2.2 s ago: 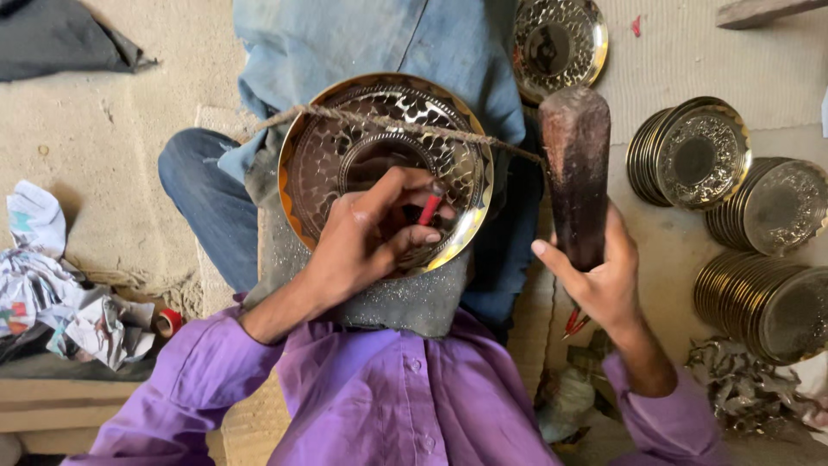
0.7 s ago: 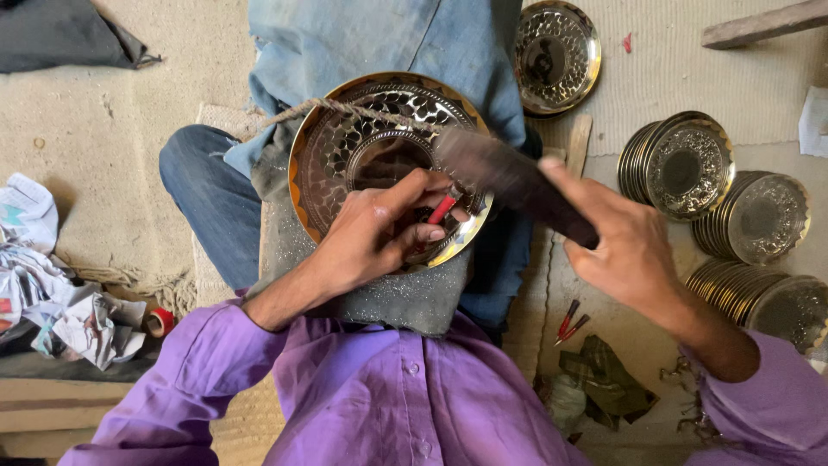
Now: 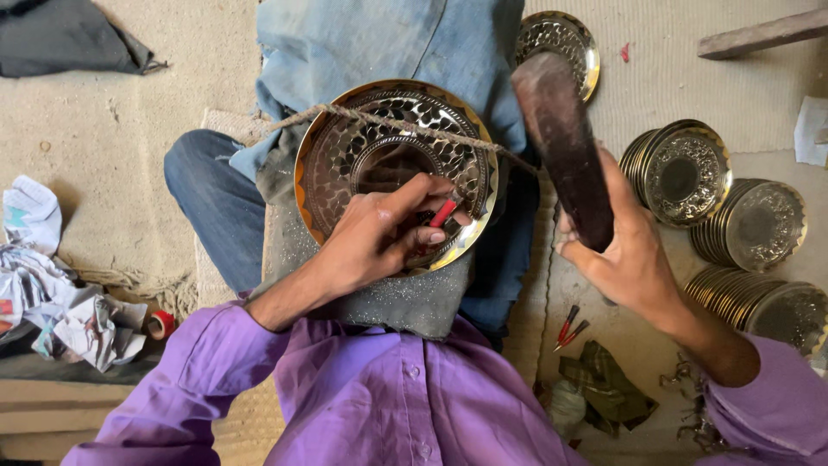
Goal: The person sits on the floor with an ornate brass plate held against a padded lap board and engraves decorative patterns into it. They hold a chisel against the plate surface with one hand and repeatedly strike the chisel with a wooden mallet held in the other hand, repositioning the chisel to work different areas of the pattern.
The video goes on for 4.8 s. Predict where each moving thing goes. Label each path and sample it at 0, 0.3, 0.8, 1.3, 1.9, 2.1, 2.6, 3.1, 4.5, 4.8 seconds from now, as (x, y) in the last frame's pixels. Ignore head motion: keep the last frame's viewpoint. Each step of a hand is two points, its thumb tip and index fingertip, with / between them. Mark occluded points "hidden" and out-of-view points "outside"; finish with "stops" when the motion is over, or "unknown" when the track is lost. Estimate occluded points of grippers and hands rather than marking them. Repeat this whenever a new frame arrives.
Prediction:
dark wooden mallet: (567, 155) (511, 192) (473, 231) (492, 340) (426, 325) (418, 321) (463, 299) (429, 305) (496, 311) (512, 306)
small red-handled chisel: (442, 214) (412, 216) (344, 251) (365, 349) (340, 349) (335, 347) (354, 336) (363, 327) (385, 297) (423, 308)
left hand: (442, 237)/(448, 187) (408, 241)/(417, 185) (345, 277)/(351, 230) (357, 366)/(374, 340) (335, 368)/(351, 333) (330, 365)/(348, 330) (352, 352)/(365, 319) (357, 343)/(375, 312) (382, 313)/(394, 286) (412, 316)/(435, 299)
right hand: (566, 244)/(567, 156) (574, 247)/(549, 161) (487, 291)/(506, 220) (450, 365)/(471, 351) (439, 364)/(451, 334) (434, 358)/(437, 324) (439, 347)/(468, 294) (453, 333)/(439, 306) (454, 327)/(488, 305) (473, 324)/(498, 305)

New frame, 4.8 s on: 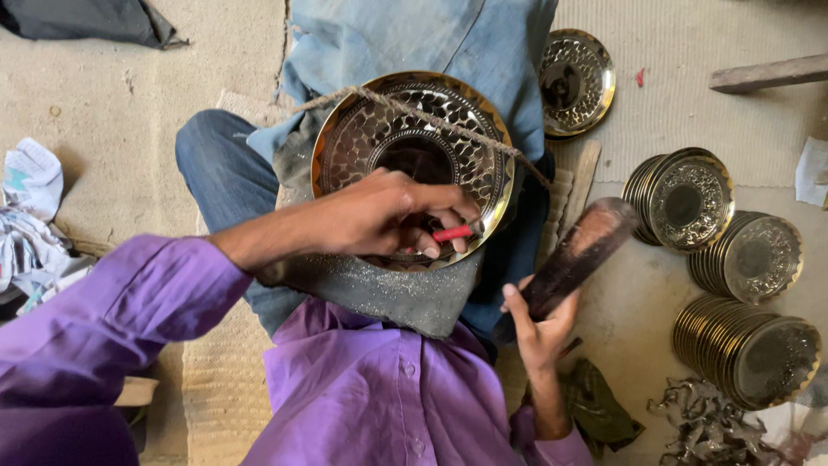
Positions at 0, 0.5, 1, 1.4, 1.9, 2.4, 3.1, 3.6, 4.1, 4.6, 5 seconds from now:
dark wooden mallet: (569, 265) (548, 277) (569, 274) (533, 268) (491, 248) (453, 231) (474, 174) (489, 228) (501, 217) (442, 155) (388, 85)
small red-handled chisel: (453, 233) (482, 267) (477, 276) (433, 268) (359, 248) (337, 218) (260, 135) (284, 157) (303, 175) (316, 168) (304, 165)
left hand: (433, 247)/(476, 216) (467, 282)/(503, 261) (455, 287)/(503, 265) (404, 278)/(458, 258) (323, 260)/(377, 240) (309, 224)/(358, 206) (281, 149)/(295, 123) (199, 285)/(235, 301) (319, 190)/(298, 173) (328, 181)/(306, 149) (315, 178)/(294, 145)
right hand: (510, 289)/(548, 266) (543, 311)/(562, 282) (535, 321)/(576, 271) (508, 318)/(546, 270) (457, 292)/(484, 271) (445, 274)/(465, 233) (425, 180)/(452, 159) (431, 208)/(483, 190) (439, 215)/(469, 196) (430, 200)/(457, 153) (397, 166)/(425, 80)

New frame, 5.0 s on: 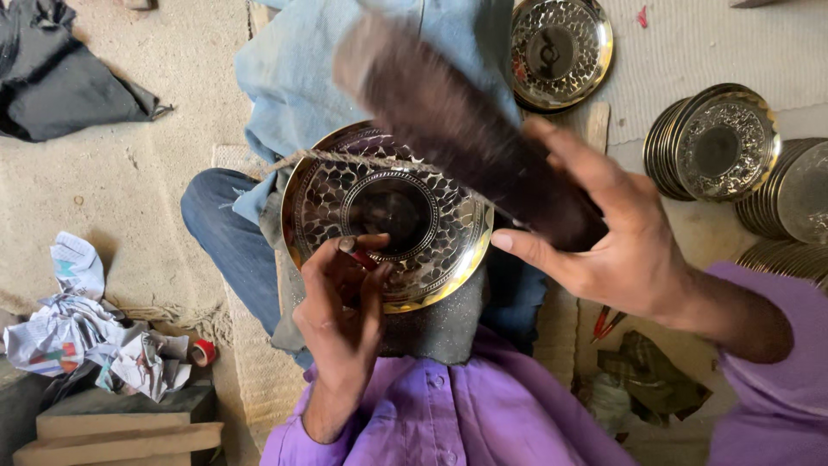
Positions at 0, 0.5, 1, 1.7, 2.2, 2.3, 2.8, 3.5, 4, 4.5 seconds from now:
dark wooden mallet: (476, 140) (414, 183) (410, 111) (432, 206) (422, 205) (410, 200) (413, 208) (415, 199) (647, 291) (702, 368)
small red-handled chisel: (362, 258) (358, 261) (355, 267) (350, 268) (343, 270) (341, 271) (337, 272) (310, 295) (427, 297) (446, 364)
left hand: (379, 267)/(345, 238) (375, 273)/(341, 249) (375, 273)/(331, 252) (369, 274)/(320, 253) (363, 276)/(311, 254) (362, 278)/(312, 255) (357, 279)/(309, 253) (340, 298)/(297, 273) (426, 326)/(447, 267) (422, 381)/(481, 357)
right hand: (503, 249)/(550, 128) (493, 223)/(427, 136) (533, 210)/(443, 154) (557, 209)/(427, 176) (560, 220)/(425, 158) (547, 220)/(419, 164) (560, 211)/(415, 165) (542, 215)/(445, 151) (530, 309)/(603, 261) (573, 386)/(654, 343)

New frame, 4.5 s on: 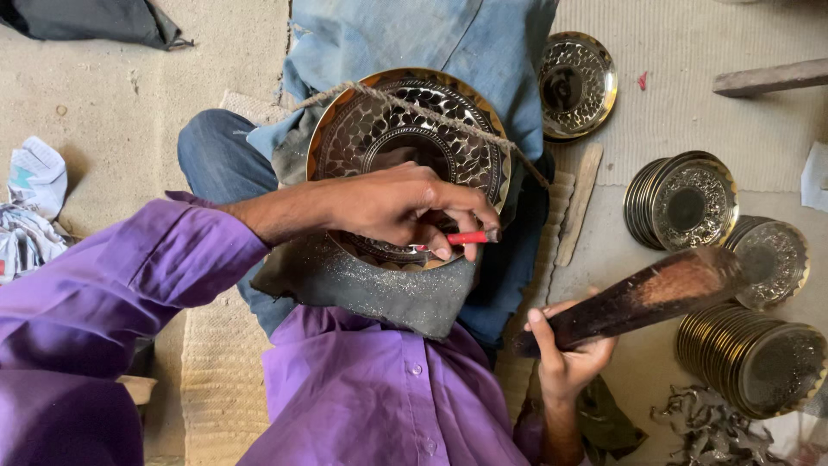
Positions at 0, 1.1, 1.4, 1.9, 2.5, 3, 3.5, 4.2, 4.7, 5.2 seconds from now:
dark wooden mallet: (630, 302) (529, 245) (580, 250) (555, 241) (556, 245) (676, 268) (575, 241) (590, 261) (521, 215) (581, 193)
small red-handled chisel: (467, 238) (464, 240) (466, 239) (464, 238) (459, 234) (458, 225) (456, 210) (456, 223) (448, 220) (442, 218)
left hand: (446, 252)/(495, 233) (440, 252)/(495, 234) (440, 254)/(493, 233) (439, 252)/(489, 231) (420, 240)/(485, 229) (427, 233)/(485, 216) (446, 229)/(479, 186) (440, 236)/(481, 212) (428, 232)/(469, 216) (423, 232)/(459, 213)
right hand: (537, 313)/(601, 285) (536, 287)/(582, 248) (533, 282)/(586, 244) (541, 282)/(571, 246) (544, 284)/(564, 250) (550, 271)/(585, 261) (501, 262)/(540, 247) (541, 273)/(591, 245) (526, 258)/(567, 207) (519, 250)/(536, 232)

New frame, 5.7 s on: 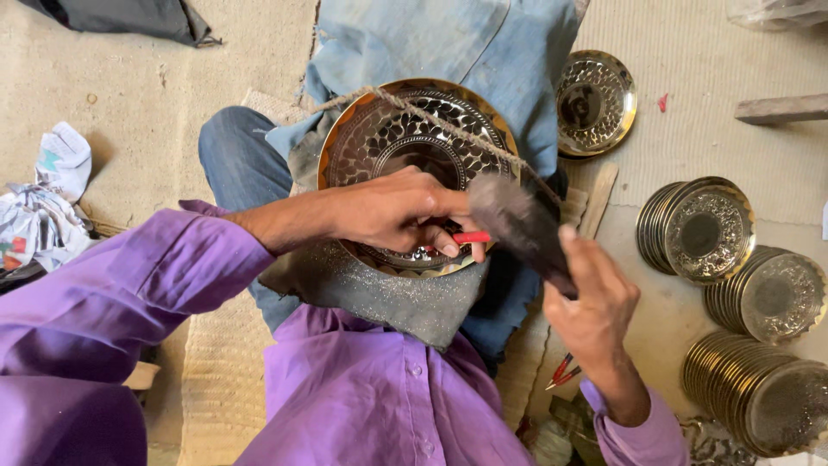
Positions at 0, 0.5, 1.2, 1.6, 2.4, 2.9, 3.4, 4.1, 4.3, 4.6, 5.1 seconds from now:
dark wooden mallet: (528, 233) (578, 225) (630, 224) (554, 235) (550, 215) (523, 206) (587, 180) (514, 211) (515, 210) (551, 203) (521, 205)
small red-handled chisel: (471, 237) (468, 232) (462, 218) (455, 196) (460, 215) (458, 213) (457, 212) (453, 211) (455, 211) (455, 201) (421, 175)
left hand: (454, 251)/(496, 230) (440, 239)/(491, 223) (448, 232)/(483, 199) (447, 218)/(467, 179) (448, 231)/(477, 196) (444, 228)/(477, 197) (445, 225)/(477, 194) (444, 227)/(478, 195) (444, 226)/(477, 191) (443, 217)/(471, 185) (422, 197)/(432, 164)
right hand: (549, 274)/(579, 239) (542, 266)/(584, 227) (546, 265)/(597, 235) (508, 271)/(564, 234) (550, 262)/(569, 239) (538, 261)/(570, 219) (531, 253)/(589, 182) (558, 255)/(553, 205) (555, 253)/(554, 204) (545, 251)/(579, 203) (523, 252)/(563, 198)

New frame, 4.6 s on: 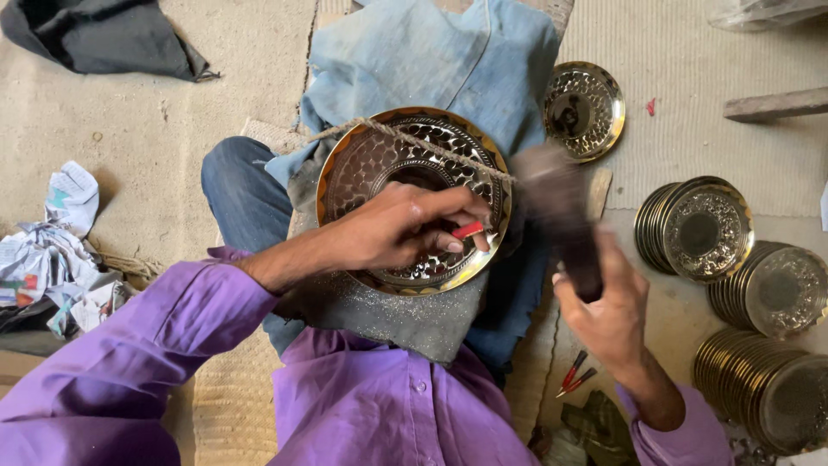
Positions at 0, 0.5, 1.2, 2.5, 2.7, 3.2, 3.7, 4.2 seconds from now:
dark wooden mallet: (564, 223) (533, 227) (467, 206) (456, 191) (464, 193) (479, 157) (477, 212) (472, 175)
small red-handled chisel: (467, 230) (431, 205) (384, 228) (389, 225) (390, 225) (392, 228) (393, 234) (386, 229)
left hand: (456, 247)/(483, 213) (433, 228)/(442, 194) (395, 241)/(375, 219) (398, 237)/(387, 209) (399, 236)/(386, 209) (403, 241)/(390, 218) (403, 246)/(394, 213) (396, 244)/(386, 216)
right hand: (562, 272)/(595, 223) (539, 274)/(578, 219) (520, 254)/(522, 181) (542, 238)/(479, 156) (547, 239)/(481, 158) (535, 229)/(514, 128) (549, 235)/(472, 180) (539, 244)/(506, 151)

